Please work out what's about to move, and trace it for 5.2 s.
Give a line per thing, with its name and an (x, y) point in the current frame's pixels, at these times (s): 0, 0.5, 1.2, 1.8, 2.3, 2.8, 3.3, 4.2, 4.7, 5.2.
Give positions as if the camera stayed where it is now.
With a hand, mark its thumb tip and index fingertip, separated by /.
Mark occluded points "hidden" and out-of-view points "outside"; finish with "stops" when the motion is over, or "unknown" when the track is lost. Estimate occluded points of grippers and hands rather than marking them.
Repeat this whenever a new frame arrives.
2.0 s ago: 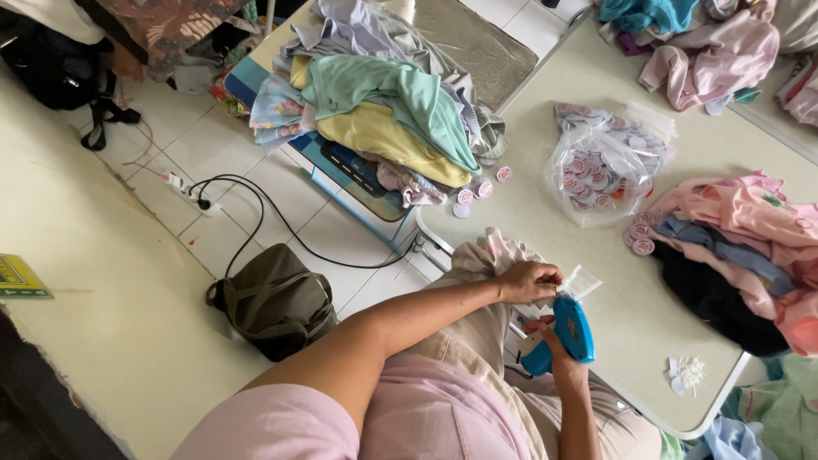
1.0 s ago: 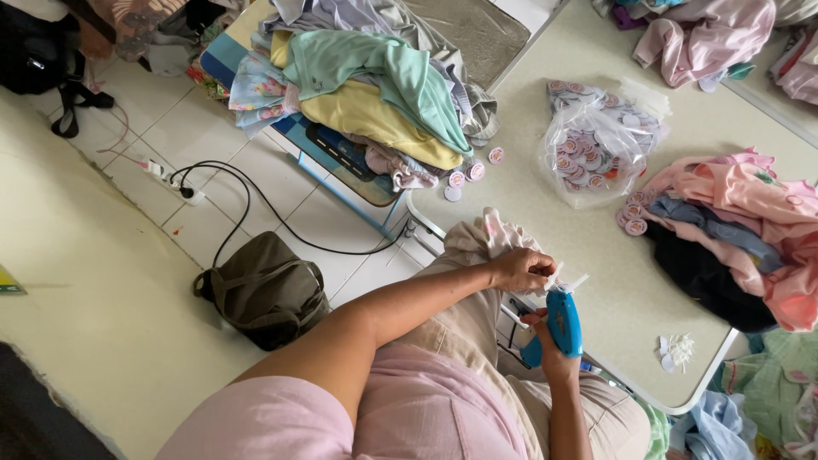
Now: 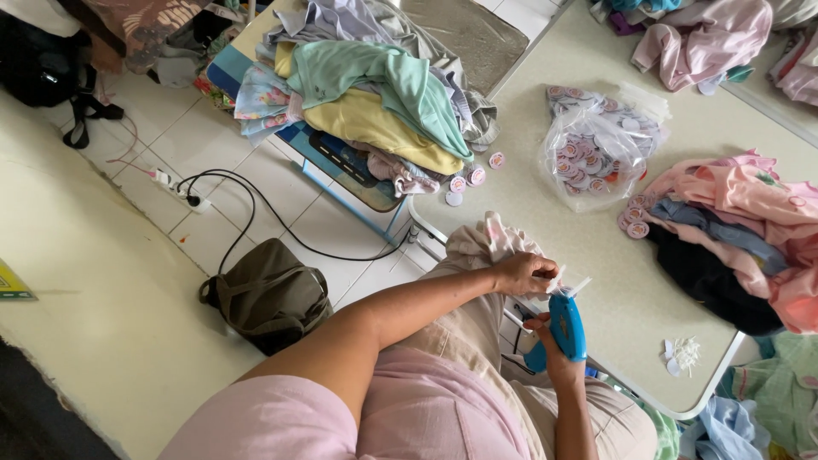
left hand: (552, 287)/(547, 287) (550, 287)/(547, 286) (551, 286)/(549, 286) (546, 282)/(548, 290) (549, 283)/(552, 287) (550, 282)/(557, 282) stops
right hand: (537, 322)/(537, 318) (538, 322)/(539, 318) (537, 322)/(538, 318) (536, 324)/(539, 318) (539, 324)/(538, 319) (542, 323)/(541, 316) (543, 317)/(542, 313) (543, 312)/(536, 305) (550, 318)/(540, 309) (559, 318)/(540, 316)

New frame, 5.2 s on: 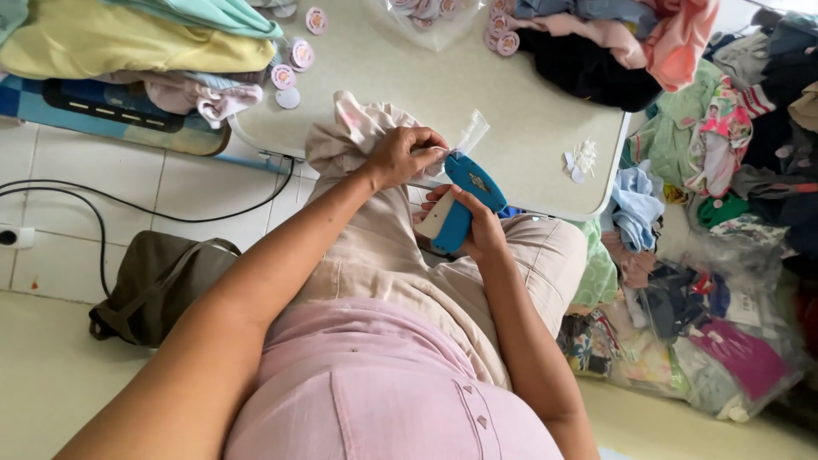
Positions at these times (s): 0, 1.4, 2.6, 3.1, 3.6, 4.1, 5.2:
blue tagging gun: (468, 192) (482, 188) (465, 192) (471, 195) (460, 199) (455, 198) (445, 202)
left hand: (439, 151)/(447, 148) (450, 161)/(450, 155) (446, 156)/(447, 150) (439, 161)/(446, 153) (443, 165)/(446, 159) (435, 168)/(439, 160) (423, 170)/(433, 162)
right hand: (453, 186)/(436, 191) (472, 178)/(454, 183) (432, 204)/(434, 192) (436, 203)/(437, 197) (435, 208)/(438, 202) (434, 209)/(435, 200) (422, 222)/(428, 212)

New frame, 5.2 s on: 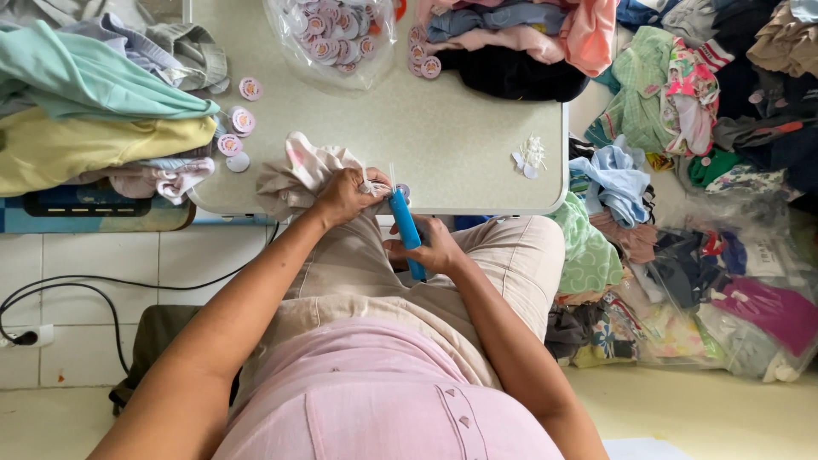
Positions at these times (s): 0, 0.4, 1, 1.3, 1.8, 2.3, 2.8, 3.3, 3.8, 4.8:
blue tagging gun: (405, 224) (439, 206) (493, 202) (528, 174) (454, 180) stops
pale pink patterned garment: (307, 172) (308, 175) (383, 156) (433, 106) (365, 165) (381, 159) (343, 165) (333, 163) stops
left hand: (383, 197)/(390, 188) (382, 200)/(387, 175) (308, 124)/(313, 114) (331, 123)/(340, 106) (319, 185)/(325, 176) (379, 189)/(377, 147) (410, 146)/(424, 140) (399, 146)/(401, 141) (401, 159)/(407, 151) (412, 156)/(404, 154)
right hand: (385, 248)/(393, 236) (417, 221)/(400, 208) (456, 209)/(456, 188) (477, 174)/(495, 159) (441, 180)/(433, 179) (439, 182)/(428, 183) (437, 184)/(428, 181) (437, 186)/(418, 183) (437, 185)/(416, 184) (437, 184)/(425, 186)

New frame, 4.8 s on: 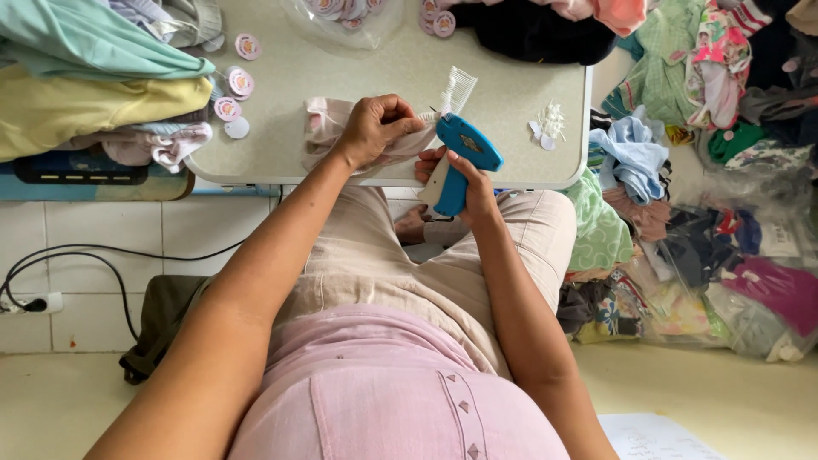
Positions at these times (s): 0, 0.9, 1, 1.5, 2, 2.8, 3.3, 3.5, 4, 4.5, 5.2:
pale pink patterned garment: (335, 129) (336, 129) (336, 130) (336, 129) (335, 129) (335, 129) (336, 129) (337, 128) (339, 130) (339, 129) (366, 131)
clear plastic bag of round tags: (345, 17) (345, 17) (345, 17) (345, 17) (345, 17) (345, 17) (345, 17) (345, 17) (345, 17) (345, 17) outside
left hand: (424, 123)/(416, 120) (423, 123)/(415, 121) (423, 124)/(415, 122) (422, 122)/(419, 119) (421, 122)/(419, 117) (407, 121)/(419, 118) (407, 121)/(418, 118) (410, 120)/(420, 116) (412, 121)/(420, 117) (419, 120)/(426, 111) (378, 26)/(391, 9)

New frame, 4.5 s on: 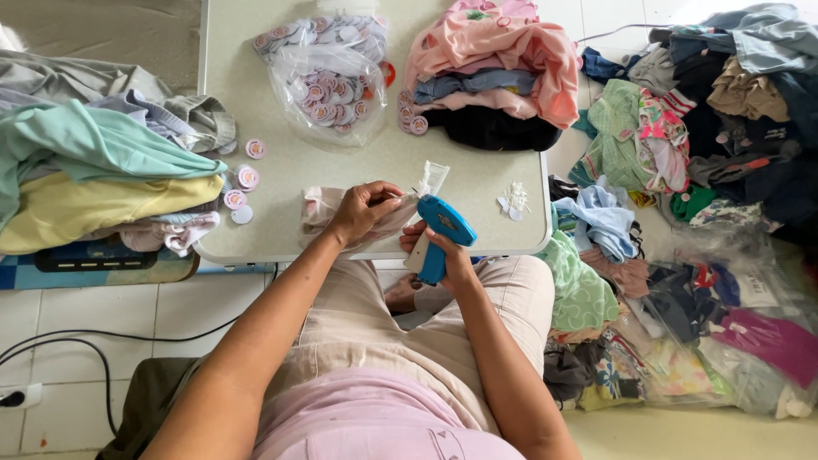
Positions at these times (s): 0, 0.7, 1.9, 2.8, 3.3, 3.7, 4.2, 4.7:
blue tagging gun: (442, 229) (441, 227) (443, 225) (442, 241) (437, 237) (438, 240) (438, 241) (433, 244)
pale pink patterned garment: (330, 213) (352, 214) (352, 214) (342, 220) stops
clear plastic bag of round tags: (325, 82) (324, 70) (272, 52) (301, 123) stops
left hand: (399, 202)/(404, 194) (362, 130)/(373, 117) (334, 112)/(331, 84) (416, 217)/(417, 202) (408, 220)/(409, 209) stops
right hand: (428, 229)/(416, 227) (427, 228)/(413, 227) (430, 228)/(414, 225) (425, 243)/(414, 236) (419, 240)/(408, 239) (418, 241)/(411, 246) (430, 238)/(416, 245) (423, 243)/(408, 251)

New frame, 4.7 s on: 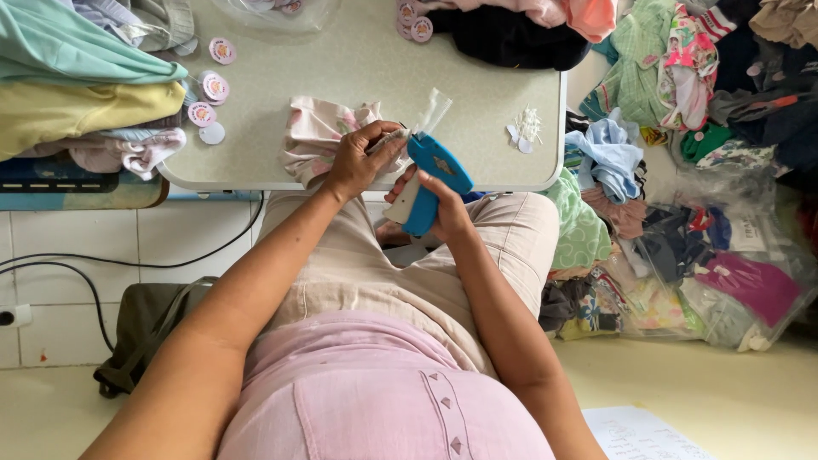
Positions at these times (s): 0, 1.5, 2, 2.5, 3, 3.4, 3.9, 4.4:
blue tagging gun: (433, 172) (427, 174) (419, 180) (418, 179) (418, 180) (432, 180) (480, 201) (452, 186)
pale pink patterned garment: (325, 135) (312, 138) (302, 137) (305, 137) (306, 132) (346, 126) (348, 151) (343, 145)
left hand: (403, 142)/(403, 136) (387, 135)/(385, 132) (368, 147)/(379, 132) (375, 152)/(381, 137) (366, 150)/(376, 139) (371, 147)/(367, 133) (374, 141)/(367, 139) (408, 155)/(408, 149)
right hand: (423, 171)/(405, 179) (402, 181)/(394, 183) (394, 184)/(396, 179) (393, 184)/(392, 181) (396, 187)/(390, 191) (418, 186)/(398, 174) (478, 204)/(449, 202) (451, 179)/(422, 190)

